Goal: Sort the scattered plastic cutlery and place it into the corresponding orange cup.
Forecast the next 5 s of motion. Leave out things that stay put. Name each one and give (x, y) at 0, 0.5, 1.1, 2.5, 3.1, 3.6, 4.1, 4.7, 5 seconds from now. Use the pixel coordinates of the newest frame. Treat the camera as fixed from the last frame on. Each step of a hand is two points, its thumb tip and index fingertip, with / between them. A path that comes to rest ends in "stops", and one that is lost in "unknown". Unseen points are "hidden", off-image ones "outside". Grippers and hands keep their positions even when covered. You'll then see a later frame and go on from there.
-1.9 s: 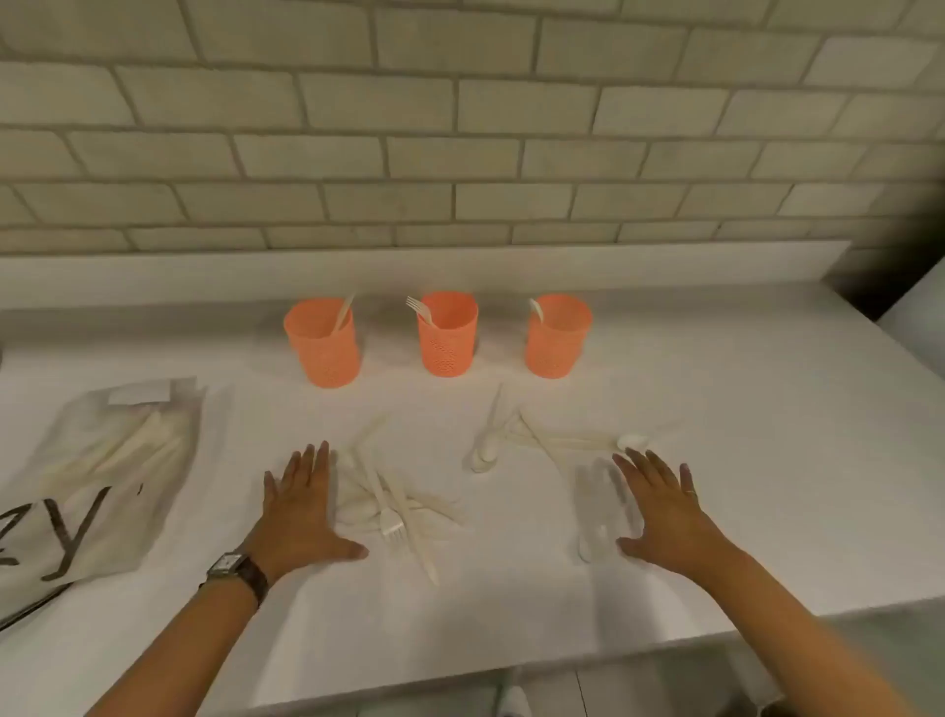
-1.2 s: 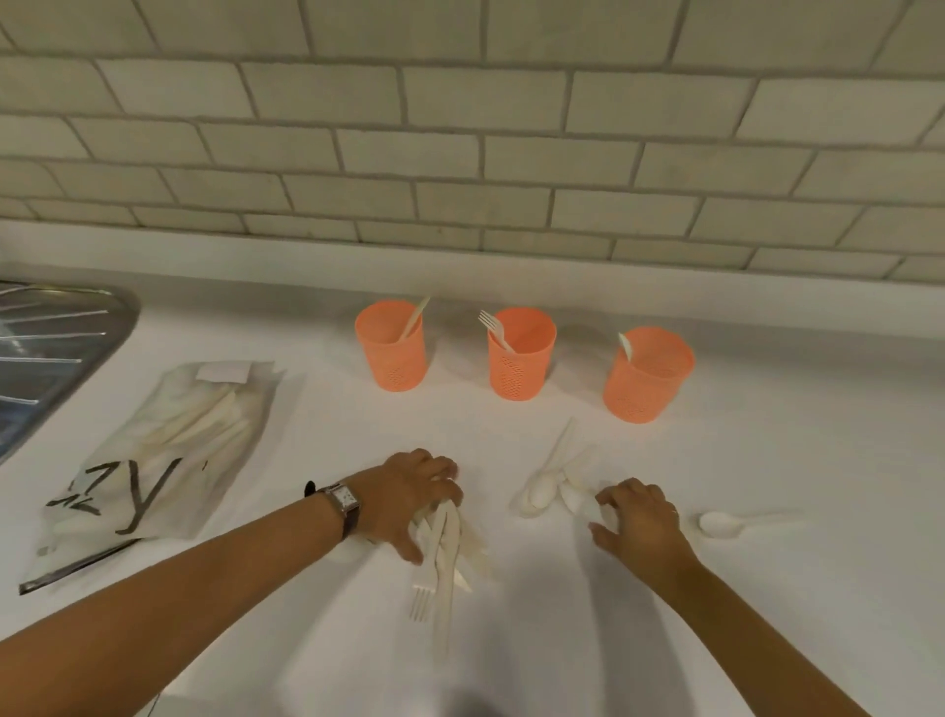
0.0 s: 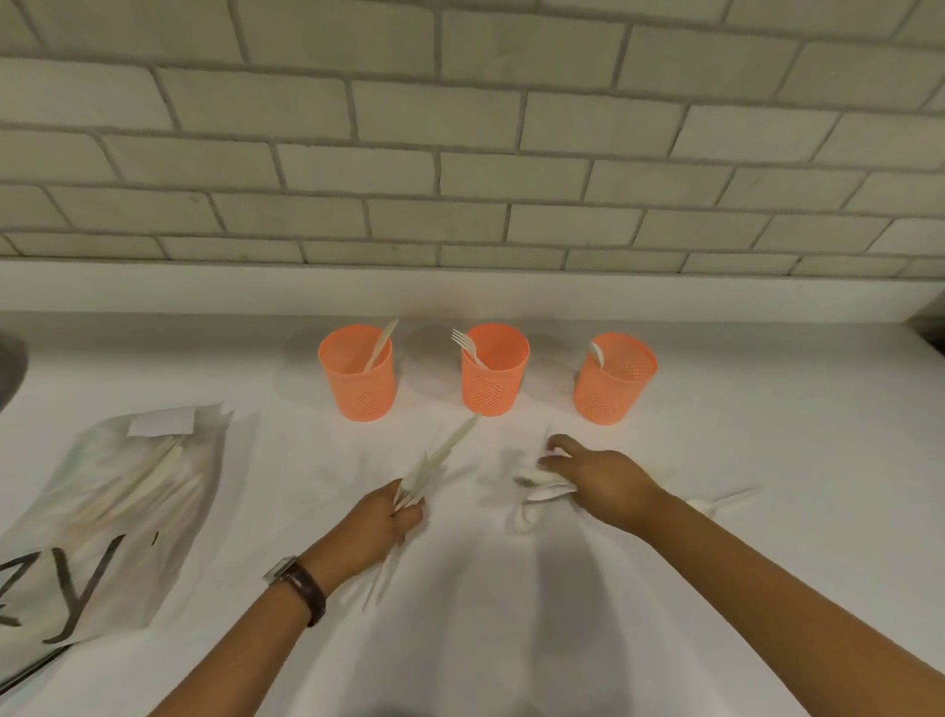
bunch of white plastic cutlery, mostly knives: (413, 491) (429, 503) (439, 505) (433, 473) (489, 454) hidden hidden hidden hidden
bunch of mixed white plastic cutlery: (554, 480) (610, 483) (697, 498) (531, 482) (530, 495) (567, 471) (610, 455) (631, 445) (596, 443)
white plastic spoon: (721, 501) (721, 501) (805, 518) hidden hidden hidden hidden hidden hidden
white plastic fork: hidden (407, 465) (396, 465) (362, 429) (410, 391) (449, 359) (467, 352) (525, 352) (525, 352)
left hand: (421, 504)/(421, 513) (450, 500)/(464, 507) (464, 508)/(449, 525) (443, 434)/(488, 453) (515, 432)/(534, 439) (446, 380)/(454, 366) (481, 365)/(496, 361) (483, 341)/(465, 319) (556, 406)/(560, 405)
right hand: (578, 488)/(546, 465) (613, 496)/(617, 474) (714, 508)/(712, 497) (485, 465)/(497, 507) (484, 520)/(480, 514) (540, 477)/(524, 459) (578, 449)/(568, 441) (602, 439)/(589, 430) (569, 444)/(552, 436)

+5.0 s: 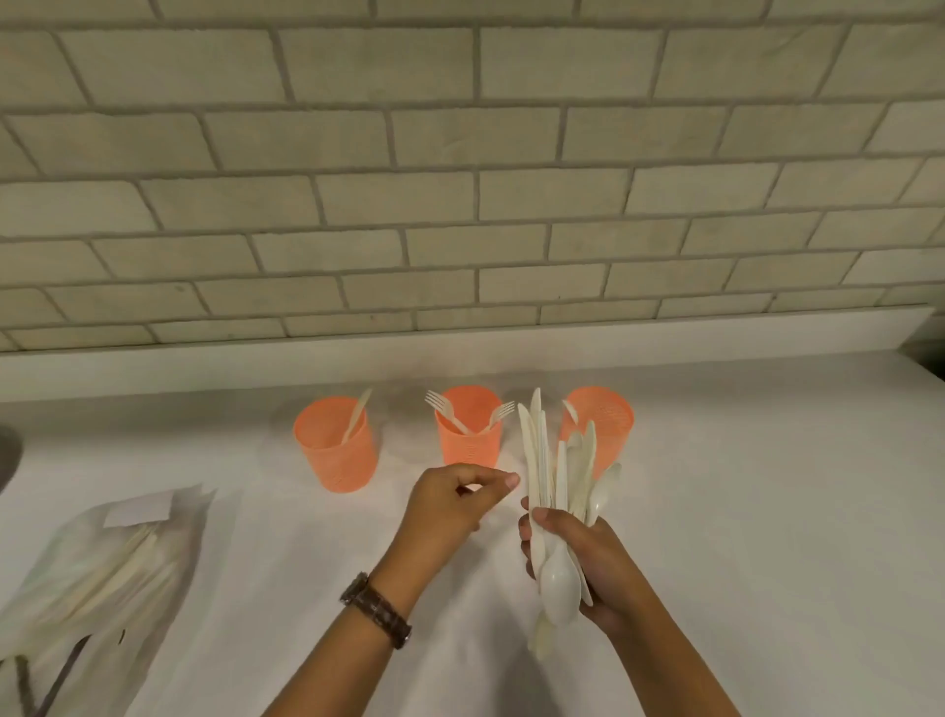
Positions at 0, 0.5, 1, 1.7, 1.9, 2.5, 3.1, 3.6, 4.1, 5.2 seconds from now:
bunch of mixed white plastic cutlery: (558, 514) (473, 533) (477, 537) (480, 534) (482, 538) (476, 526) (482, 454) (491, 442) (531, 450) (509, 458)
pair of white plastic knives: hidden (393, 460) (388, 461) (374, 436) (343, 420) (232, 369) (296, 415) (325, 463) (263, 363) (301, 413)
white plastic knife: hidden hidden hidden hidden hidden (322, 407) (408, 428) (414, 439) (456, 480) (376, 448)
white plastic knife: hidden hidden hidden hidden hidden (416, 459) (470, 378) (484, 366) (511, 376) (473, 390)
white plastic spoon: hidden hidden hidden hidden hidden (420, 495) (456, 422) (466, 402) (499, 420) (466, 434)
left hand: (516, 477)/(518, 476) (425, 478)/(438, 479) (419, 473)/(427, 469) (400, 444)/(413, 437) (365, 416)/(378, 413) (244, 358)/(252, 355) (317, 414)/(321, 409) (346, 462)/(352, 456) (274, 356)/(260, 319) (376, 451)/(388, 450)
right hand: (530, 517)/(516, 507) (430, 530)/(417, 536) (444, 527)/(429, 530) (440, 537)/(435, 527) (439, 541)/(434, 534) (438, 532)/(436, 543) (454, 448)/(449, 437) (465, 429)/(464, 423) (505, 446)/(501, 433) (479, 460)/(470, 447)

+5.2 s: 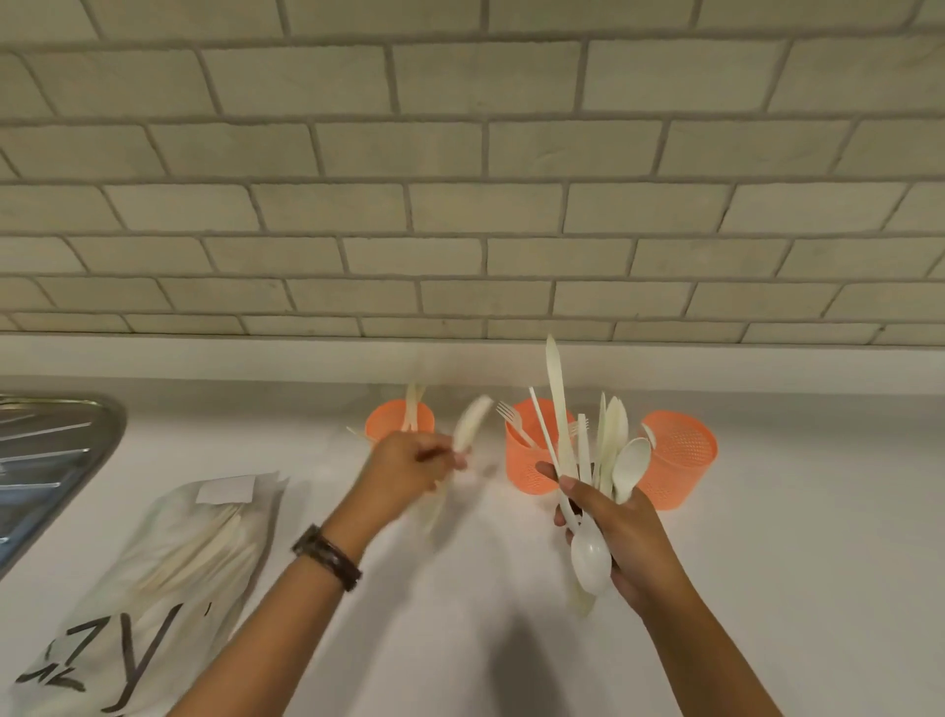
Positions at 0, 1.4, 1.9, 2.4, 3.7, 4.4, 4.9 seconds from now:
bunch of mixed white plastic cutlery: (594, 480) (588, 523) (608, 520) (675, 546) (830, 558) (858, 552) (731, 537)
white plastic knife: (560, 407) (411, 383) (409, 416) hidden hidden hidden hidden
white plastic spoon: (549, 451) (537, 493) (568, 496) (631, 551) (717, 429) hidden hidden
white plastic spoon: hidden (588, 577) (613, 553) (678, 593) (828, 579) (675, 429) hidden
left hand: (455, 458)/(469, 459) (400, 376)/(407, 369) (404, 386)/(383, 351) (609, 516)/(622, 514) (771, 538)/(837, 519) (681, 415)/(643, 371) (712, 505)/(710, 501)
right hand: (562, 479)/(551, 465) (549, 514)/(542, 505) (569, 491)/(547, 496) (630, 520)/(601, 520) (785, 500)/(771, 547) (829, 511)/(775, 509) (691, 532)/(686, 538)

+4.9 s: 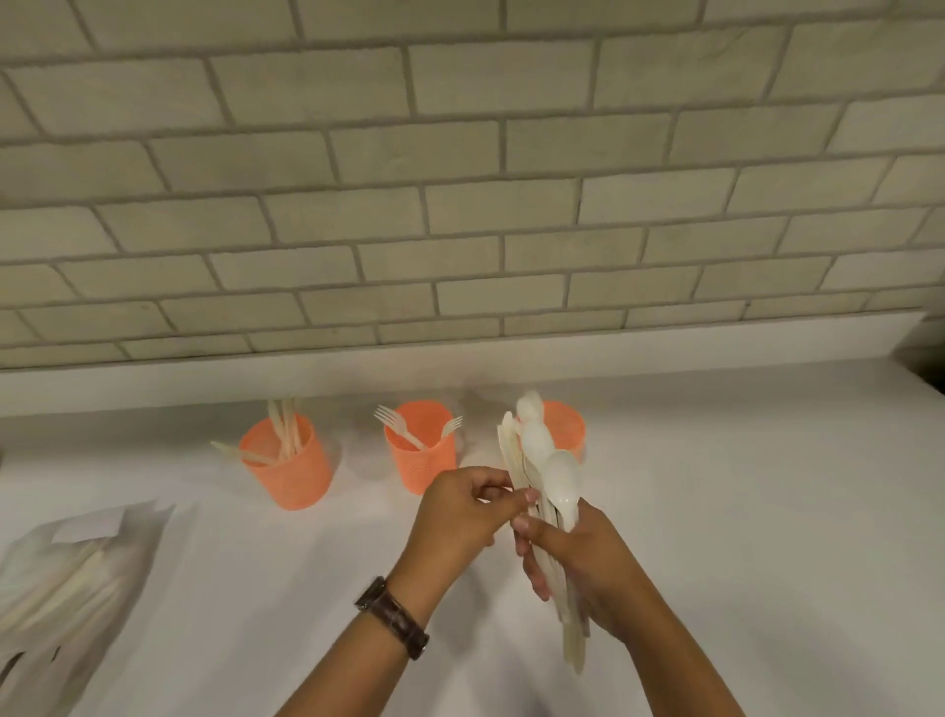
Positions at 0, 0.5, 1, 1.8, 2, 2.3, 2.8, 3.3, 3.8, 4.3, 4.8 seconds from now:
bunch of mixed white plastic cutlery: (551, 517) (420, 527) (412, 522) (404, 550) (446, 568) (552, 574) (653, 561) (660, 532) (599, 547) (614, 527) (648, 516)
pair of white plastic knives: (517, 473) (367, 496) (197, 392) (248, 429) hidden hidden hidden hidden hidden hidden hidden
small bunch of white plastic spoons: (537, 458) (415, 467) (412, 459) (382, 483) (413, 474) (455, 416) (572, 377) (563, 410) (568, 418) (568, 418) hidden
white plastic spoon: (565, 510) (444, 512) (423, 502) (411, 530) (441, 536) (566, 528) (663, 537) (669, 495) (582, 483) (505, 413) (554, 416)
left hand: (535, 489)/(533, 486) (397, 492)/(409, 502) (215, 388)/(215, 410) (384, 503)/(388, 519) (417, 498)/(424, 504) (465, 427)/(470, 434) (576, 381)/(574, 385) (562, 416)/(545, 396) (592, 506)/(581, 500) (514, 428)/(507, 423) (556, 418)/(542, 400)
right hand: (513, 518)/(513, 524) (388, 513)/(379, 520) (375, 490)/(373, 488) (363, 534)/(356, 544) (392, 530)/(393, 533) (537, 493)/(498, 502) (687, 487)/(644, 509) (672, 495)/(646, 477) (586, 510)/(559, 482) (614, 505)/(604, 495) (664, 496)/(659, 482)

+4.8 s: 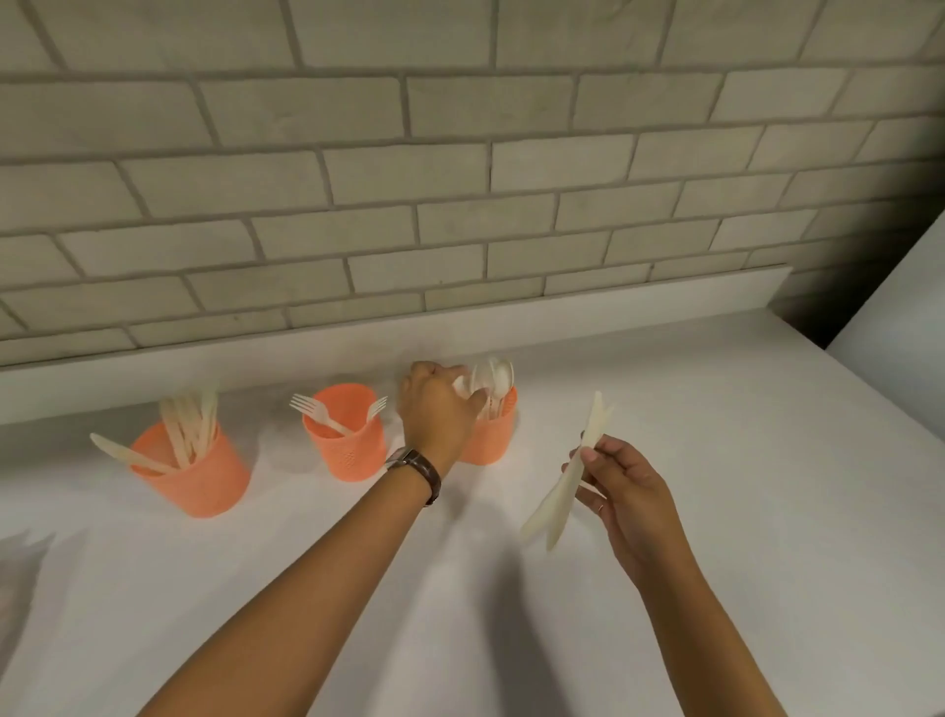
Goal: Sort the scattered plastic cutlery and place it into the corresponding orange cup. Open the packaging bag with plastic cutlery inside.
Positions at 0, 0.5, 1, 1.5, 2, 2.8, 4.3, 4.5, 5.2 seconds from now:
translucent plastic cutlery bag: (15, 606) (15, 606) (15, 606) (15, 606) outside outside outside outside outside
bunch of mixed white plastic cutlery: (571, 473) (327, 502) (155, 395) hidden hidden hidden hidden hidden hidden
left hand: (482, 389)/(467, 373) (171, 505)/(184, 501) outside outside outside outside outside outside outside
right hand: (585, 453)/(580, 440) (335, 472)/(327, 465) (151, 402)/(157, 391) (41, 598)/(26, 583) (16, 704)/outside outside outside outside outside

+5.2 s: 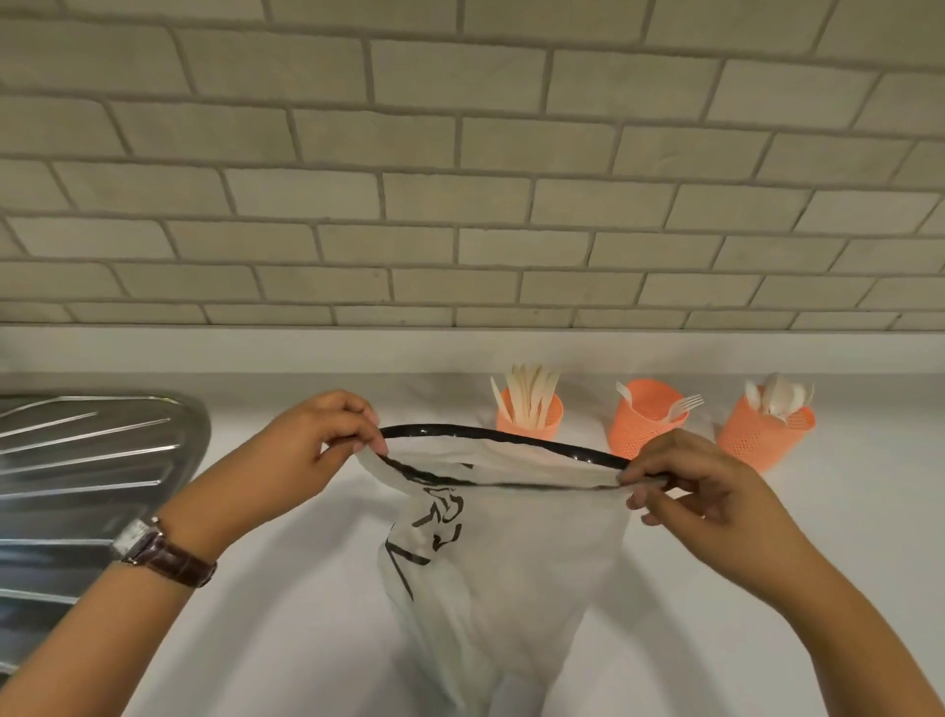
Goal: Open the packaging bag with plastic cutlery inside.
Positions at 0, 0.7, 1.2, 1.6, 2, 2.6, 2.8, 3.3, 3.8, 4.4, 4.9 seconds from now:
translucent plastic cutlery bag: (495, 562) (481, 559) (473, 493) (482, 521) (472, 529) (468, 534) (468, 530) (469, 519) (466, 528) (486, 533) (484, 538)
left hand: (362, 440)/(398, 454) (407, 451)/(423, 408) (374, 434)/(396, 445) (402, 499)/(406, 508) (390, 496)/(392, 480) (374, 513)/(380, 514) (380, 543)/(392, 496) (362, 510)/(348, 481) (353, 531)/(391, 475) (397, 526)/(408, 528) (407, 547)/(436, 475)
right hand: (622, 487)/(618, 491) (586, 480)/(582, 483) (565, 454)/(573, 443) (594, 500)/(600, 512) (557, 517)/(536, 510) (578, 497)/(572, 513) (566, 536)/(541, 527) (570, 513)/(587, 483) (553, 536)/(539, 523) (578, 527)/(606, 504) (575, 516)/(544, 487)

